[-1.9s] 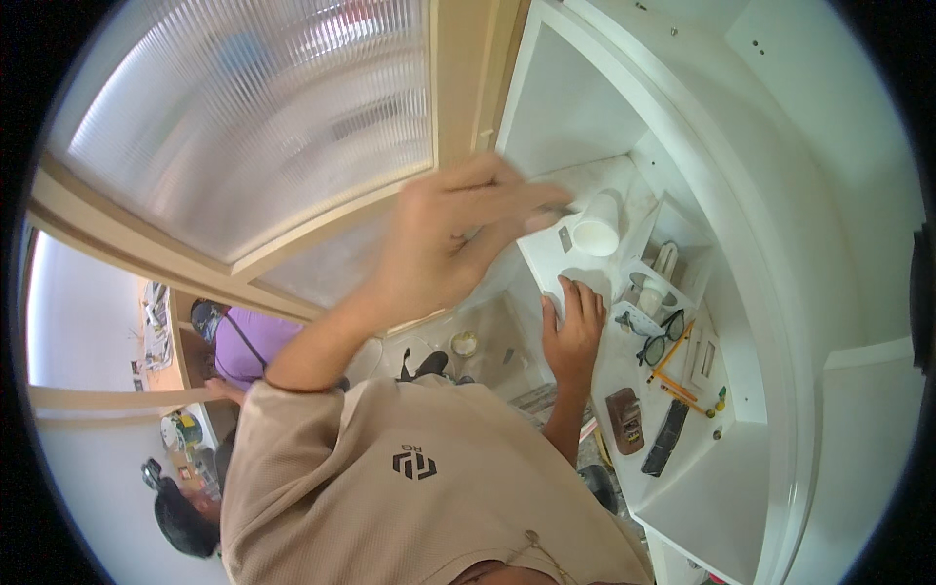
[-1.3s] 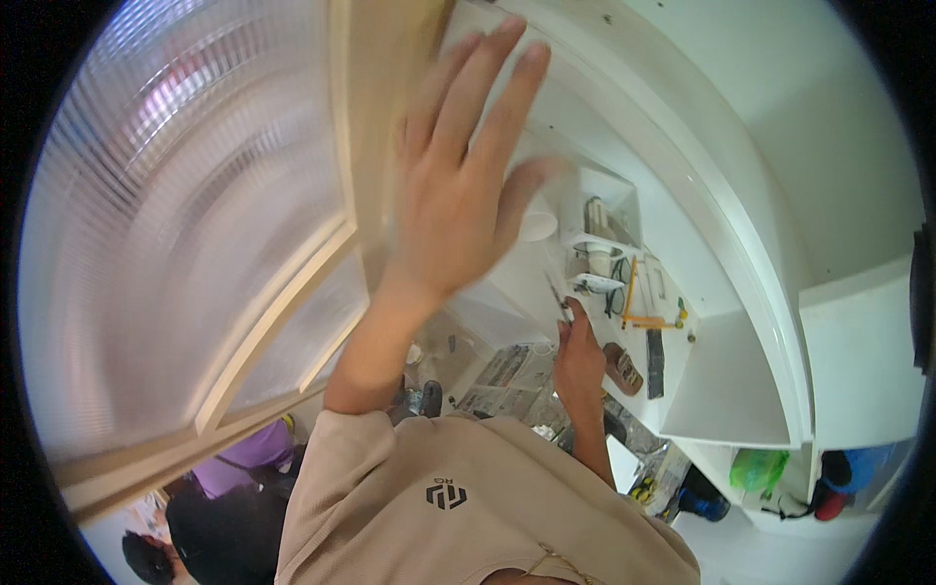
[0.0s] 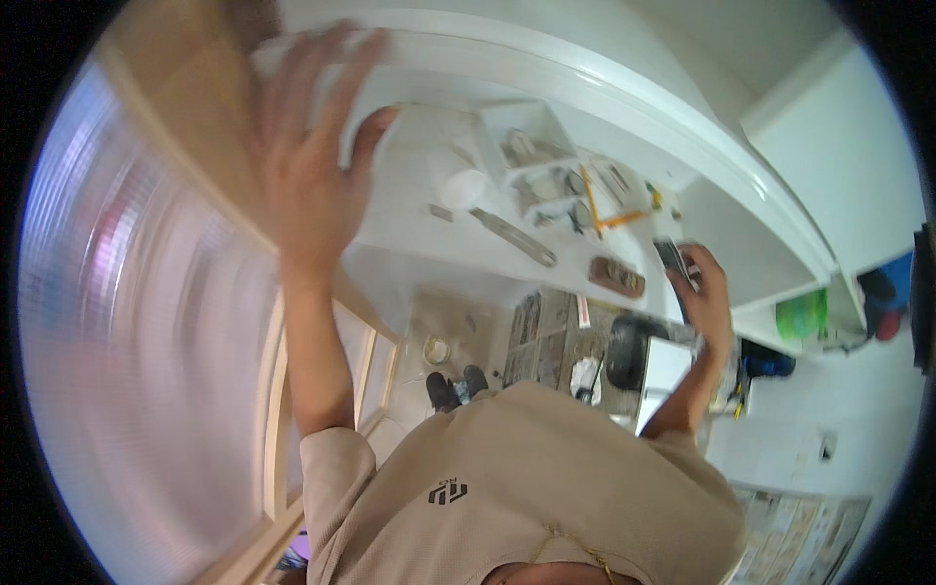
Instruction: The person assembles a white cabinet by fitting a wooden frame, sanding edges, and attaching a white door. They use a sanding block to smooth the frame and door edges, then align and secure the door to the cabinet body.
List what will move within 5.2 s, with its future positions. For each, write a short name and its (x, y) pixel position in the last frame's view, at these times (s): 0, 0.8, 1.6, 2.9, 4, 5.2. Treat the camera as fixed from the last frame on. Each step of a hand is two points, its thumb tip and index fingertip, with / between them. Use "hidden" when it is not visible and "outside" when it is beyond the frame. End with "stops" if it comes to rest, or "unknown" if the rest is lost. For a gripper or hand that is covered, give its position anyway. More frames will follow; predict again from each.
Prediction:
black sandpaper block: (677, 269) (403, 55) (440, 72) (508, 119) (654, 256) (666, 271)
left hand: (383, 102)/(375, 37) (345, 110)/(311, 57) (345, 116)/(321, 68) (338, 129)/(308, 78) (463, 77)/(434, 21) (682, 107)/(672, 57)
right hand: (673, 271)/(681, 251) (395, 76)/(344, 27) (448, 89)/(399, 29) (451, 128)/(451, 56) (642, 248)/(658, 239) (622, 395)/(621, 388)

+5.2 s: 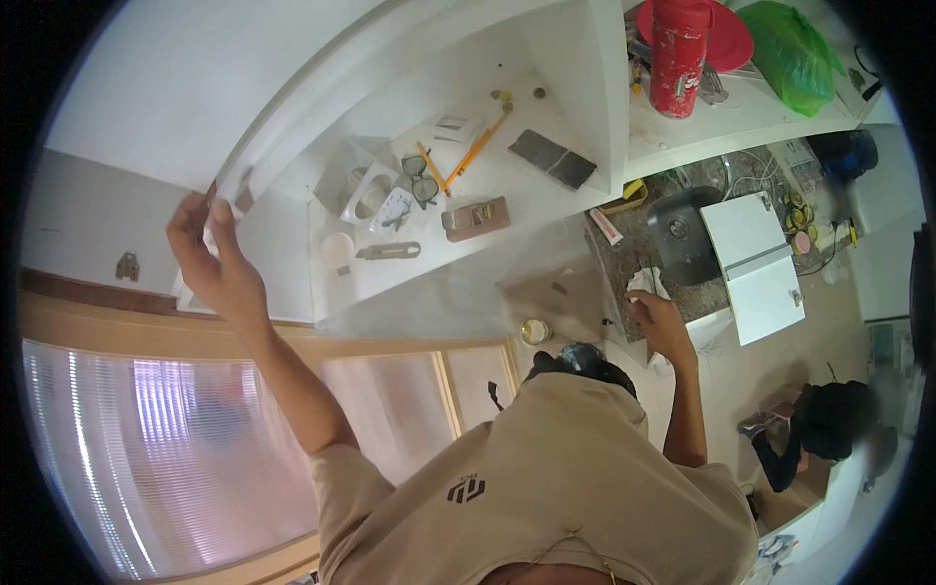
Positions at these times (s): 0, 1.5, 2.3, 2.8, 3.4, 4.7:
black tape measure with green tape: hidden (655, 310) (674, 334) (456, 277) (352, 258) (409, 264)
left hand: (215, 202)/(195, 190) (289, 213)/(247, 184) (273, 191)/(250, 188) (238, 215)/(220, 201) (265, 196)/(233, 195) (284, 201)/(262, 199)
right hand: (638, 308)/(635, 299) (647, 319)/(661, 305) (667, 328)/(677, 320) (474, 314)/(482, 225) (369, 284)/(368, 209) (416, 295)/(413, 230)

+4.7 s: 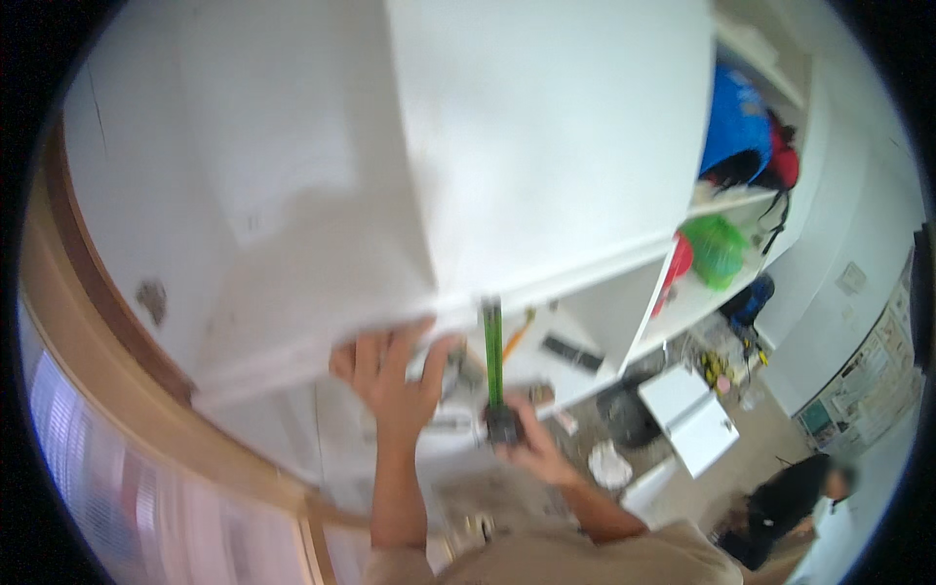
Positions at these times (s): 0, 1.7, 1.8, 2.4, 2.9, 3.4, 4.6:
black tape measure with green tape: (503, 424) (650, 475) (647, 475) (628, 479) (607, 478) (619, 473) (619, 473)
white cabinet door: (556, 132) (532, 67) (528, 65) (465, 108) (521, 140) (540, 239) (818, 182)
left hand: (441, 339)/(425, 327) (428, 270)/(342, 206) (421, 269)/(336, 208) (344, 248)/(290, 216) (410, 254)/(349, 204) (455, 280)/(407, 225) (670, 272)/(668, 235)
right hand: (496, 454)/(497, 399) (633, 479)/(651, 464) (632, 479)/(650, 463) (608, 484)/(623, 464) (606, 484)/(612, 467) (654, 439)/(653, 432) (805, 319)/(821, 294)

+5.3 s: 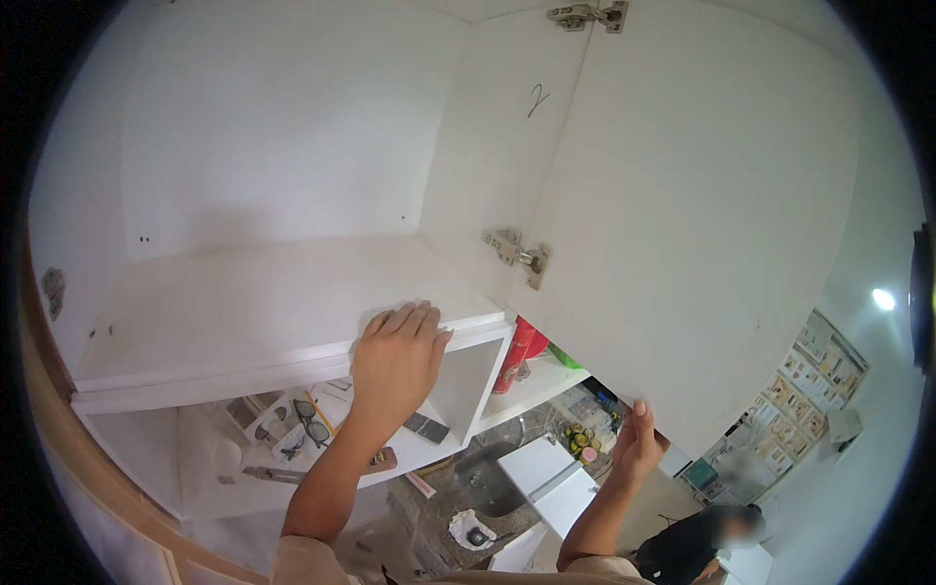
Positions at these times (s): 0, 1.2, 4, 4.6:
white cabinet door: (695, 219) (665, 233) (660, 215) (590, 329)
right hand: (638, 408)/(668, 387) (537, 293)/(550, 289) (533, 326)/(546, 323) (555, 315)/(575, 297)

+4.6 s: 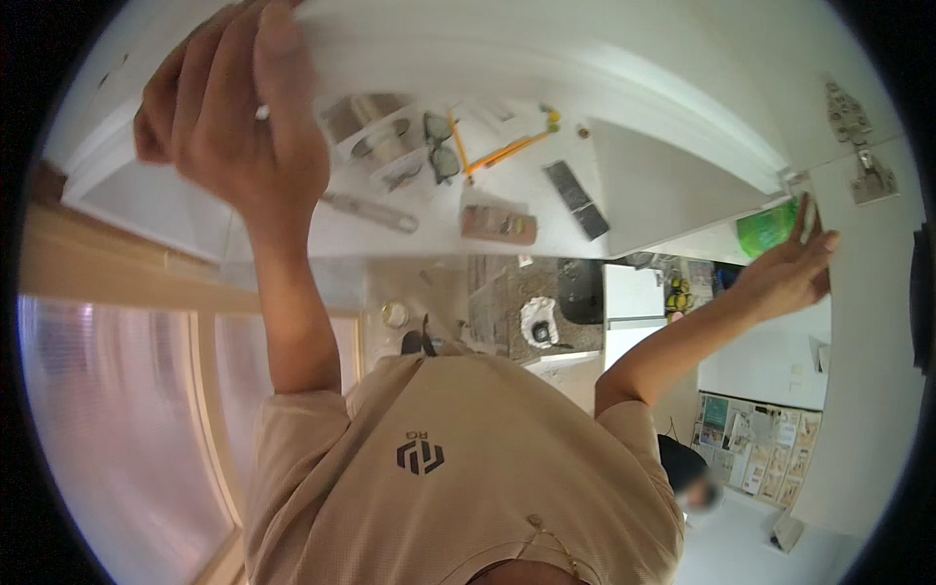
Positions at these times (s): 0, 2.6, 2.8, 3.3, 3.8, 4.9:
white cabinet door: (875, 322) (811, 347) (811, 347) (811, 347) (811, 347) (891, 277)
left hand: (286, 18)/outside (347, 60)/outside (350, 59)/outside (343, 49)/outside (372, 87)/(343, 22) (649, 287)/(682, 247)
right hand: (831, 234)/(846, 231) (531, 354)/(532, 334) (537, 353)/(537, 331) (596, 345)/(602, 323) (620, 333)/(624, 309) (730, 468)/(778, 482)

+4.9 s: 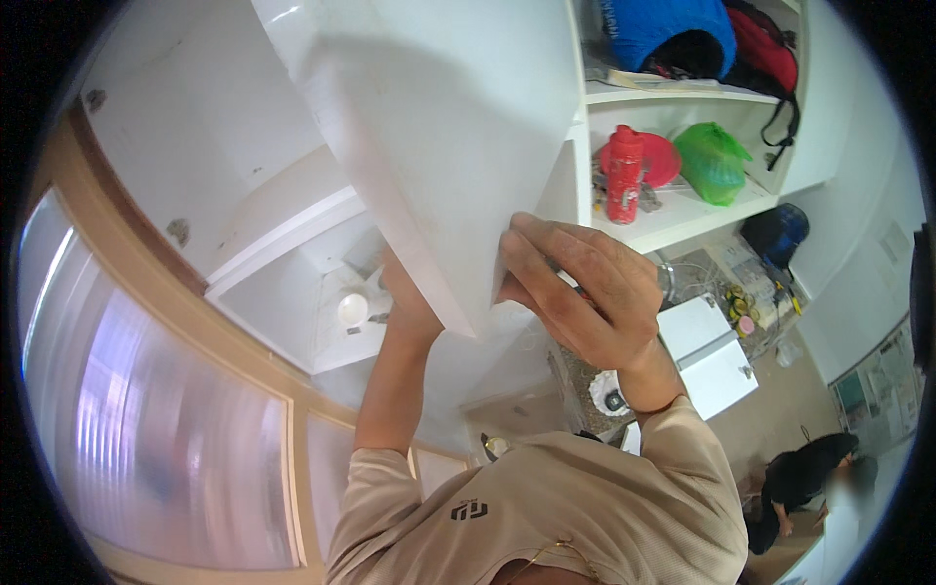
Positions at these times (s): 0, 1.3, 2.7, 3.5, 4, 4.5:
white cabinet door: (446, 110) outside outside (386, 11) (385, 16) (379, 22)
left hand: (481, 245)/(461, 212) (319, 194)/(298, 168) (314, 210)/(278, 176) (338, 200)/(298, 171) stops
right hand: (515, 275)/(513, 237) (374, 185)/(362, 169) (528, 128)/(572, 77) (529, 49)/(543, 2) (546, 34)/outside outside

